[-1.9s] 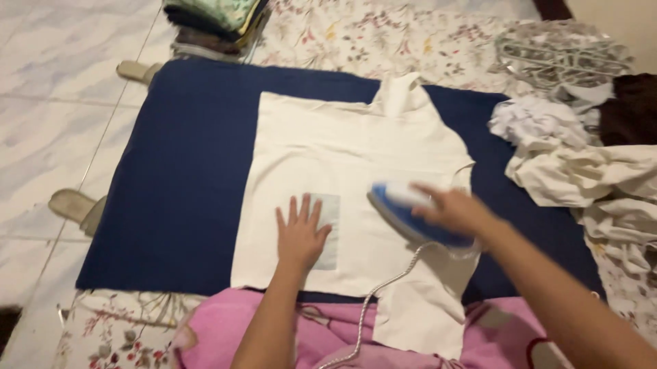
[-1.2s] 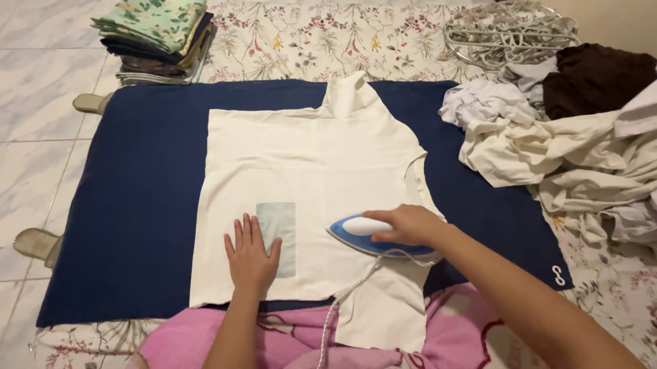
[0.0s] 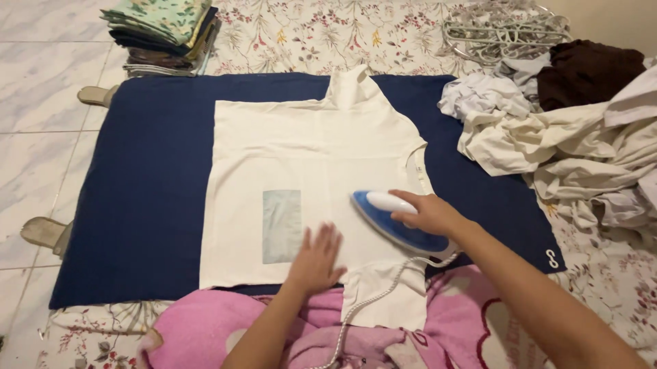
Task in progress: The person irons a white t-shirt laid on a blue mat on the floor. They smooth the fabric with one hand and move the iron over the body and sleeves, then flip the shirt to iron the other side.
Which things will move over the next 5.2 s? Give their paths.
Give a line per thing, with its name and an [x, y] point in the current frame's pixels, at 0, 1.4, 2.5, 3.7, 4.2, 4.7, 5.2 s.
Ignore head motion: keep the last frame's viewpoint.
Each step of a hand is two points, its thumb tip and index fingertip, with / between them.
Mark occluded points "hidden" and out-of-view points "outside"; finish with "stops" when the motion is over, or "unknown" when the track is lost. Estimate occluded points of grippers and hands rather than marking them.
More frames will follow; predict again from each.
blue and white iron: [400, 221] [401, 192] [309, 163] [253, 131] [326, 127] [260, 113] [268, 110]
left hand: [344, 267]/[337, 233] [291, 207]/[276, 187] [231, 125]/[229, 128] [230, 164]/[221, 166] [248, 159]/[223, 145] stops
right hand: [392, 220]/[388, 195] [395, 179]/[402, 159] [306, 166]/[308, 146] [242, 132]/[244, 108] [321, 127]/[318, 105] [251, 112]/[250, 89] [260, 110]/[257, 87]

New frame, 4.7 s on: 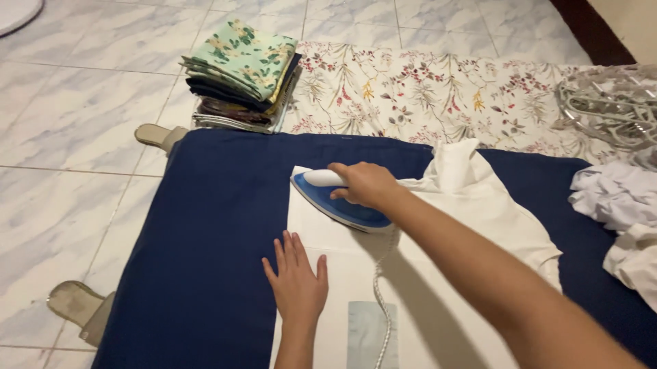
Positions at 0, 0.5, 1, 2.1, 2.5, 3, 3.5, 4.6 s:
blue and white iron: [342, 200] [351, 197] [456, 247] [428, 216] [419, 214] [405, 207] [466, 270] [395, 225]
left hand: [322, 258]/[292, 236] [322, 257]/[292, 236] [314, 265]/[286, 242] [346, 265]/[326, 239] [350, 264]/[330, 238] [353, 262]/[327, 236] [348, 260]/[325, 235] [347, 264]/[319, 240]
right hand: [332, 200]/[331, 169] [342, 196]/[340, 166] [449, 248]/[443, 214] [419, 206]/[425, 185] [409, 206]/[411, 182] [393, 199]/[396, 175] [461, 274]/[444, 238] [379, 221]/[383, 195]

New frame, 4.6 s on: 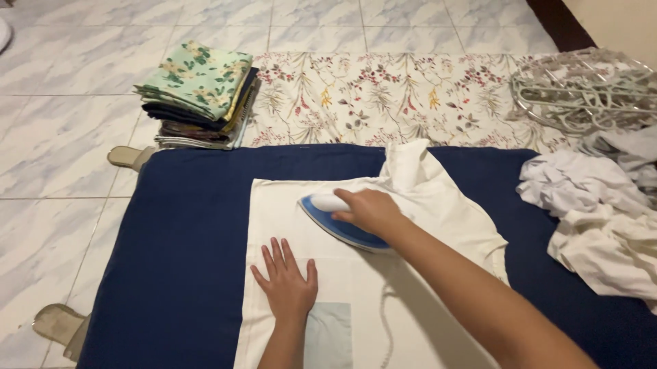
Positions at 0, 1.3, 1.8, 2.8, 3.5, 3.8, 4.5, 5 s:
blue and white iron: [349, 220] [378, 225] [444, 253] [445, 245] [425, 236] [437, 248] [434, 234] [423, 230]
right hand: [333, 219]/[337, 193] [365, 221]/[366, 192] [430, 244]/[434, 218] [431, 240]/[427, 212] [416, 220]/[415, 197] [428, 232]/[427, 209] [423, 226]/[415, 200] [411, 218]/[407, 192]

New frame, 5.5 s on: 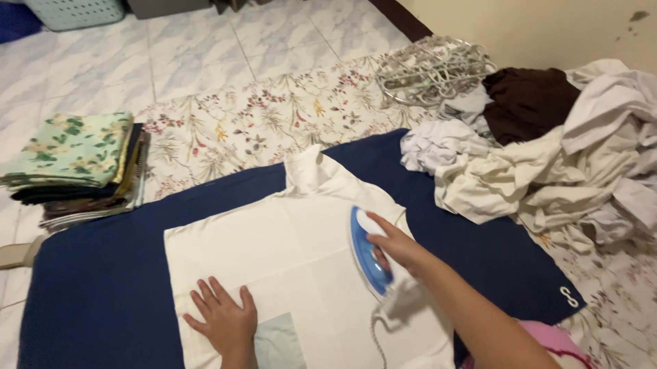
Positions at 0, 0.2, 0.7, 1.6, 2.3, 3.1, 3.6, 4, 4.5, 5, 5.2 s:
blue and white iron: [376, 256] [368, 230] [369, 217] [399, 244] [531, 262] [522, 268] stops
white t-shirt: [303, 282] [303, 282] [303, 282] [303, 282] [303, 282] [303, 282] [303, 282] [303, 282] [319, 296] [326, 304] [330, 304]
left hand: [242, 289]/[209, 280] [243, 290]/[210, 281] [242, 289]/[209, 279] [258, 332]/[231, 315] outside [376, 278]/[343, 252] [366, 236]/[340, 220] [394, 244]/[388, 231] outside outside outside
right hand: [372, 240]/[369, 217] [361, 207]/[364, 187] [359, 194]/[363, 176] [393, 221]/[399, 198] [490, 268]/[490, 258] [415, 291]/[423, 265] [450, 281]/[443, 266] [443, 279]/[437, 260] [446, 314]/[452, 303] [452, 344]/[441, 333] [459, 338]/[446, 328]

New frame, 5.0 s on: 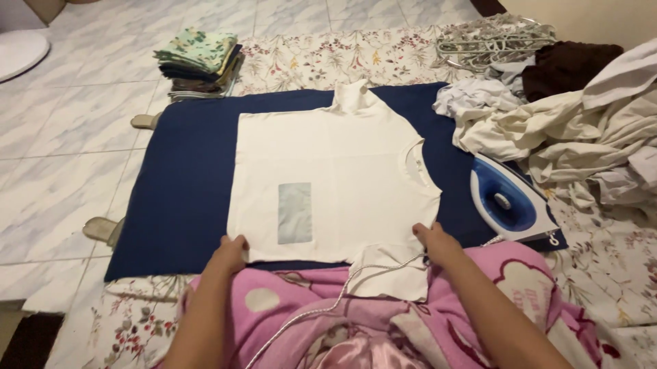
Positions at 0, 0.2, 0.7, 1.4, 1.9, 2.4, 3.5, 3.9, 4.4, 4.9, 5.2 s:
white t-shirt: [331, 184] [333, 185] [328, 167] [324, 218] [325, 209] [317, 196] [332, 167] [329, 172] [327, 180] [331, 184] [326, 195]
left hand: [242, 260]/[247, 244] [235, 244]/[240, 240] [206, 205]/[215, 191] [180, 263]/[186, 261] [230, 246]/[229, 248] [267, 177]/[259, 173] [324, 132]/[318, 135] [326, 131]/[322, 135] [360, 124]/[356, 122] [353, 129]/[349, 126] [336, 132]/[322, 135]
right hand: [419, 236]/[414, 230] [426, 236]/[420, 230] [442, 182]/[437, 176] [456, 239]/[448, 236] [414, 214]/[419, 212] [404, 183]/[410, 177] [367, 117]/[364, 119] [366, 115]/[359, 114] [378, 154]/[381, 162] [385, 159]/[390, 166] [421, 171]/[428, 170]

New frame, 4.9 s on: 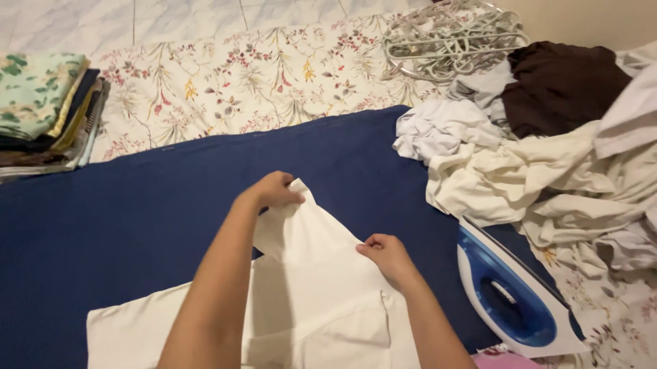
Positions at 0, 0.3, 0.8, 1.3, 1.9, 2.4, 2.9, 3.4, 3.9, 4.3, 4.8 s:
blue and white iron: [512, 294] [512, 294] [536, 285] [388, 281] [331, 233] [328, 225] [345, 247] [339, 244] [312, 246] [327, 249] [333, 244]
white t-shirt: [282, 318] [277, 328] [278, 344] [274, 336] [276, 324] [270, 323] [269, 323] [269, 330] stops
left hand: [303, 198]/[296, 187] [278, 206]/[259, 205] [260, 239]/[249, 240] [258, 235]/[255, 237] [255, 232]/[253, 233] [252, 235]/[246, 230] [246, 239]/[228, 221] [248, 247]/[210, 219] [272, 262]/[271, 269] [263, 268]/[272, 271] [261, 267]/[269, 272]
right hand: [357, 246]/[364, 253] [413, 273]/[422, 267] [497, 305]/[509, 290] [391, 286]/[382, 258] [335, 230]/[335, 210] [333, 225]/[333, 204] [346, 249]/[340, 231] [340, 247]/[333, 228] [318, 247]/[312, 228] [330, 252]/[320, 235] [335, 251]/[328, 232]

